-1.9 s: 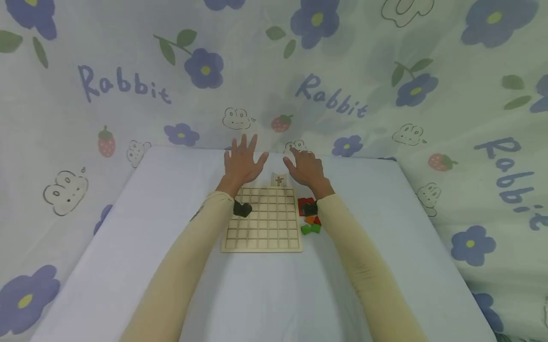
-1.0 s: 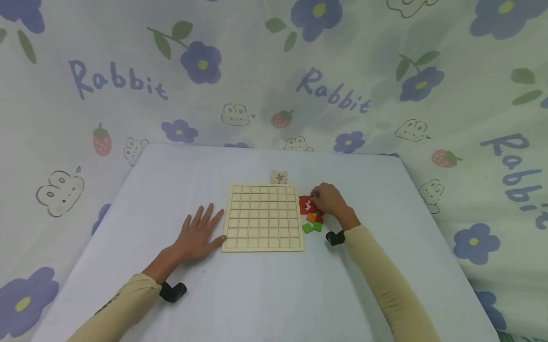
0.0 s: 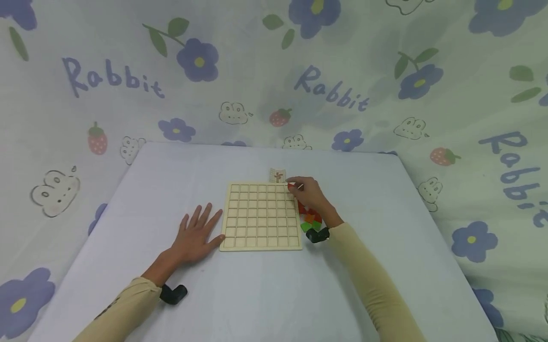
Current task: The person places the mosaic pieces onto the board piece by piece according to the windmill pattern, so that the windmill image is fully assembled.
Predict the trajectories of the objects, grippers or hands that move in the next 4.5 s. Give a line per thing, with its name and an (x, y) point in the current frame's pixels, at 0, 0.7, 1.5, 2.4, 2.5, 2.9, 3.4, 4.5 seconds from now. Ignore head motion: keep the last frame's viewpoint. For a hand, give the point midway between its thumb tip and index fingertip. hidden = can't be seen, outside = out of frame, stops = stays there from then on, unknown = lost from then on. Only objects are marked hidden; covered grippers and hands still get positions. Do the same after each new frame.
red quarter-circle mosaic piece: (291, 187) (263, 197) stops
red quarter-circle mosaic piece: (301, 197) (301, 197) (301, 197) (301, 197) (300, 198) (300, 198) (300, 199) (288, 194)
right hand: (284, 186) (258, 193) (260, 193) (295, 196) (296, 197) (295, 198) (294, 199) (282, 194)

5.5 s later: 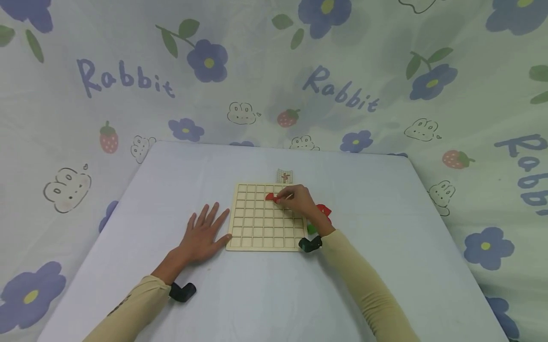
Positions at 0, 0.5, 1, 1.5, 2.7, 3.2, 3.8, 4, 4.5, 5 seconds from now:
right hand: (271, 201) (265, 203) (264, 203) (264, 203) (261, 202) (282, 195) (303, 208) (303, 210) (302, 215) (302, 216)

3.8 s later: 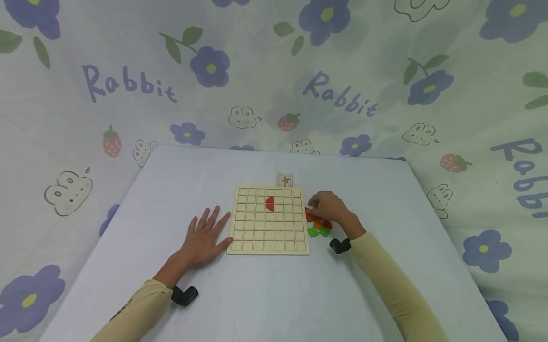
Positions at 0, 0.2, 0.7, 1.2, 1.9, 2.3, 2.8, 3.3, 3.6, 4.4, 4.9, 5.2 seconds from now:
red quarter-circle mosaic piece: (308, 211) (309, 211) (309, 213) (309, 214) (286, 199) (282, 204) (279, 208) stops
right hand: (303, 210) (303, 213) (303, 218) (302, 219) (280, 200) (276, 204) (272, 209) (281, 206) (294, 208) (316, 214) (319, 216) (318, 218)

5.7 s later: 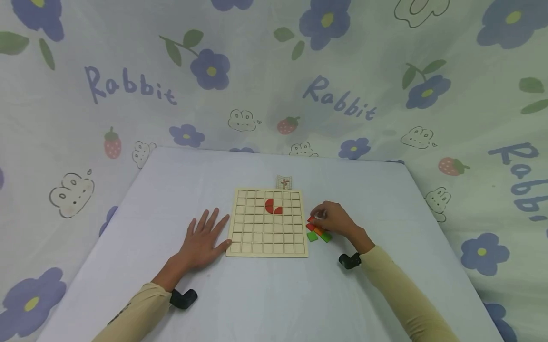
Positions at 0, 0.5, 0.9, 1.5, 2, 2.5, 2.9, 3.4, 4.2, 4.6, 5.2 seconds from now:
red quarter-circle mosaic piece: (313, 219) (308, 214) (298, 207) (288, 209) stops
red quarter-circle mosaic piece: (311, 227) (311, 227) (311, 227) (311, 227) (311, 227) (311, 227) (310, 225) (310, 224) (280, 215) stops
right hand: (307, 221) (301, 217) (291, 208) (281, 210) (288, 211) (307, 221) (308, 227) (304, 229) (275, 214) (273, 217) (293, 211)

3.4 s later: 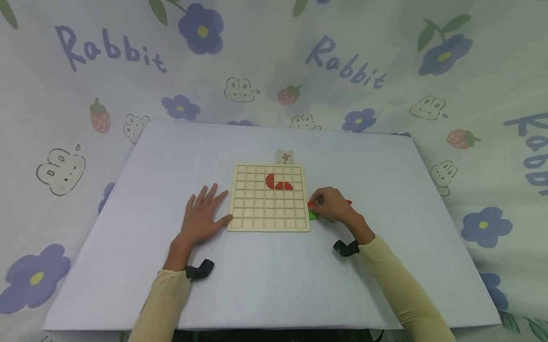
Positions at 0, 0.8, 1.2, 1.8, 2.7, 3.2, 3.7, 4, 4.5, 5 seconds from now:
red quarter-circle mosaic piece: (312, 203) (281, 194) stops
red quarter-circle mosaic piece: (338, 200) (338, 200) (338, 200) (338, 200) (337, 200) (336, 198) (321, 193) (306, 193) (287, 200) (279, 204)
right hand: (306, 208) (276, 193) (273, 196) (294, 190) (336, 203) (332, 202) (316, 196) (301, 193) (282, 202) (276, 205)

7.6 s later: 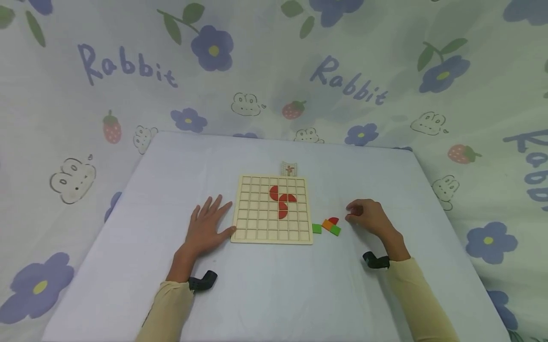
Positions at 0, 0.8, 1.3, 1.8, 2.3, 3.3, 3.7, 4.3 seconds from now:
red quarter-circle mosaic piece: (350, 213) (335, 205) (308, 203) (284, 201) (272, 206) stops
right hand: (344, 216) (329, 208) (304, 202) (280, 200) (267, 205) (268, 207) (270, 207) (292, 207)

